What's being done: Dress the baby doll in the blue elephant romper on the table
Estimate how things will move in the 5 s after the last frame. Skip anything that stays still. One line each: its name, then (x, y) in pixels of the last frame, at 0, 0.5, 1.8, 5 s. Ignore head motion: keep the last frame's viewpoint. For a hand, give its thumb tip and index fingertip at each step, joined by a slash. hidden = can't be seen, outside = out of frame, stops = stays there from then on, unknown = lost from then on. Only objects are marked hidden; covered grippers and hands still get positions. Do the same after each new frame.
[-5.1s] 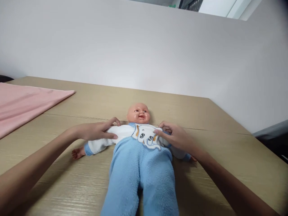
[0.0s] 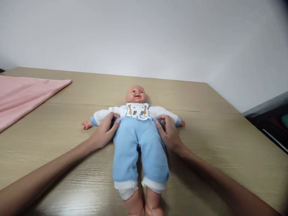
baby doll in white top: (137, 114) (137, 115) (146, 113) hidden
blue elephant romper: (139, 136) (138, 136) (149, 142) (123, 134)
left hand: (120, 120)/(120, 121) (134, 199)/(142, 159) (175, 120)/(174, 101) unknown
right hand: (157, 122)/(157, 120) (155, 193)/(144, 171) (180, 109)/(178, 100) (145, 117)/(145, 119)

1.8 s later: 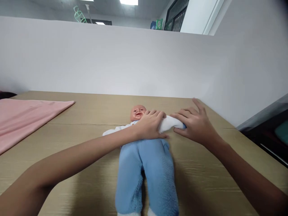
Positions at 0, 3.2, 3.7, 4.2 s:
baby doll in white top: (141, 131) hidden hidden (123, 120)
blue elephant romper: (145, 162) (119, 154) (115, 156) (116, 158)
right hand: (173, 126)/(169, 118) (140, 136)/(141, 138) (142, 141)/(143, 147) (150, 136)/(153, 133)

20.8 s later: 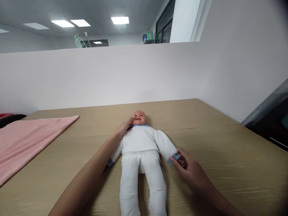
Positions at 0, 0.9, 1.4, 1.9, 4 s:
blue elephant romper: outside outside outside outside (150, 205)
left hand: (136, 116)/(138, 124) (134, 157)/(127, 146) (132, 157)/(123, 148) outside (141, 187)/(141, 172)
right hand: (170, 157)/(170, 154) (159, 167)/(159, 147) (156, 171)/(157, 152) outside (158, 208)/(144, 177)

